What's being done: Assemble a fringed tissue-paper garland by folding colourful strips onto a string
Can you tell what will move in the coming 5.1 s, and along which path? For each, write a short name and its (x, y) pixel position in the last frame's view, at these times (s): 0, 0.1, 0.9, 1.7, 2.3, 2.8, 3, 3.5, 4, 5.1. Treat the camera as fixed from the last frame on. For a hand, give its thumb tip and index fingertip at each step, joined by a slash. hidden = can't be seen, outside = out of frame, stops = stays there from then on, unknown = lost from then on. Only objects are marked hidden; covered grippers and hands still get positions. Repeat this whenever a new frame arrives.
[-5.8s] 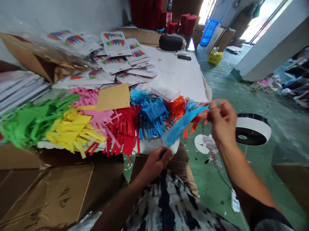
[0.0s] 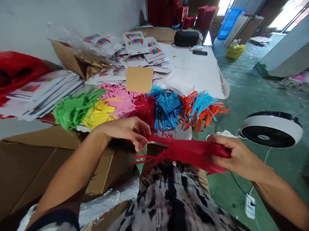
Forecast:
red fringed tissue sheet: (191, 152) (186, 145) (185, 141) (187, 138) (187, 138) (191, 137) (191, 137) (184, 135) (189, 139) (183, 138)
left hand: (150, 142)/(149, 141) (149, 130)/(147, 130) (181, 150)/(186, 146) (178, 135)/(174, 139) (178, 134)/(173, 137) (192, 152)/(193, 141) (191, 153)/(193, 142) (170, 135)/(171, 135) (185, 144)/(189, 141) (175, 134)/(172, 136)
right hand: (204, 155)/(208, 154) (200, 147)/(206, 147) (195, 153)/(188, 145) (197, 138)/(201, 143) (196, 136)/(198, 141) (202, 135)/(204, 136) (205, 143)/(200, 136) (200, 145)/(195, 144) (195, 145)/(192, 141) (193, 139)/(195, 143)

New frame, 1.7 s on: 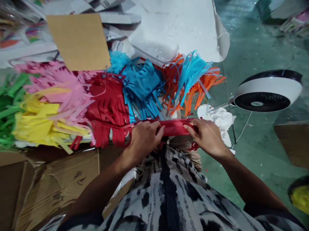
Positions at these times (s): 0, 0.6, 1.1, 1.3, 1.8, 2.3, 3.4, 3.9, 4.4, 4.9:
left hand: (162, 126)/(158, 131) (162, 124)/(158, 129) (181, 145)/(181, 131) (180, 146)/(182, 133) (148, 135)/(150, 133) (172, 137)/(176, 132) (157, 127)/(155, 129) (157, 127)/(153, 128) (162, 135)/(170, 132) (155, 137)/(161, 133)
right hand: (185, 126)/(191, 130) (184, 123)/(188, 127) (191, 121)/(194, 120) (196, 133)/(189, 125) (189, 135)/(184, 134) (184, 136)/(180, 131) (181, 128)/(184, 131) (182, 127)/(185, 129) (183, 134)/(175, 131) (189, 136)/(183, 133)

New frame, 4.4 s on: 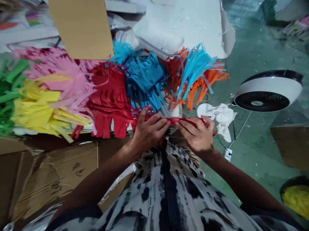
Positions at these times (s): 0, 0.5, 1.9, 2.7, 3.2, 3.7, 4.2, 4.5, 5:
red fringed tissue sheet: (173, 121) (174, 122) (169, 121) (175, 120) (171, 119) (170, 119) (168, 119) (170, 119) (164, 124)
left hand: (163, 128)/(171, 125) (157, 128)/(164, 124) (160, 120)/(157, 120) (166, 125)/(168, 124) (169, 122)/(167, 121) (164, 120)/(161, 121) (158, 119)/(162, 117) (162, 123)/(169, 120) (157, 134)/(163, 128)
right hand: (184, 128)/(177, 125) (190, 130)/(185, 126) (178, 117)/(182, 119) (187, 126)/(179, 124) (176, 119)/(174, 120) (177, 117)/(177, 118) (177, 117)/(177, 116) (180, 120)/(172, 120) (175, 126)/(171, 126)

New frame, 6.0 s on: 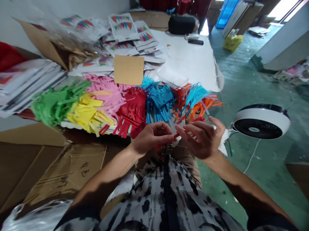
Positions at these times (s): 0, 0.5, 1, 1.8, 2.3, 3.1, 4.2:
red fringed tissue sheet: (176, 136) (185, 123) (182, 121) (167, 132) (167, 133) (164, 134) (174, 134)
left hand: (177, 139)/(171, 136) (190, 124)/(184, 119) (193, 114)/(185, 116) (167, 120)/(164, 117) (160, 117)/(161, 122) (168, 127)/(169, 130) (176, 130)/(174, 133)
right hand: (181, 133)/(176, 132) (193, 118)/(189, 117) (190, 105)/(185, 105) (177, 81)/(177, 81) (180, 78)/(178, 80) (171, 124)/(170, 127) (179, 131)/(177, 129)

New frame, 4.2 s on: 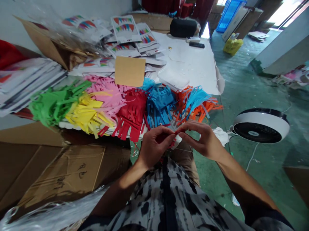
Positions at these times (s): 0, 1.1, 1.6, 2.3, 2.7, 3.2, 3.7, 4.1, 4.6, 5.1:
red fringed tissue sheet: (174, 137) (196, 90) (189, 91) stops
red fringed tissue sheet: hidden hidden (134, 112) (128, 111) (126, 111) (112, 83) (103, 101) (130, 108) (164, 150) (201, 160)
left hand: (176, 134)/(174, 136) (163, 130)/(164, 134) (129, 104)/(132, 101) (120, 96)/(122, 93) (115, 94)/(118, 92) (94, 84)/(102, 85) (98, 91)/(99, 75) (140, 114)/(123, 99) (157, 148)/(156, 145) (167, 181)/(183, 163)
right hand: (179, 135)/(177, 133) (221, 86)/(215, 80) (147, 103)/(147, 105) (127, 97)/(127, 98) (126, 93)/(125, 97) (115, 41)/(116, 52) (122, 81)/(104, 71) (151, 102)/(134, 95) (172, 132)/(153, 125) (199, 153)/(204, 149)

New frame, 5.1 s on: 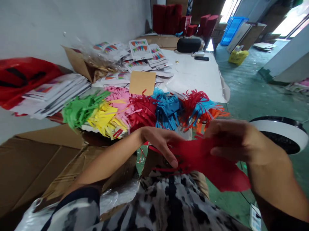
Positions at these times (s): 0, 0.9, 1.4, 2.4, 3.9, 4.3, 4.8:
red fringed tissue sheet: (208, 159) (223, 145) (227, 145) (176, 140) (184, 141) (185, 142) (189, 143)
left hand: (177, 173)/(191, 161) (147, 117)/(150, 116) (162, 112)/(172, 102) (146, 126)/(143, 126) (178, 137)/(172, 140) (178, 137)/(172, 140) (180, 137)/(187, 135)

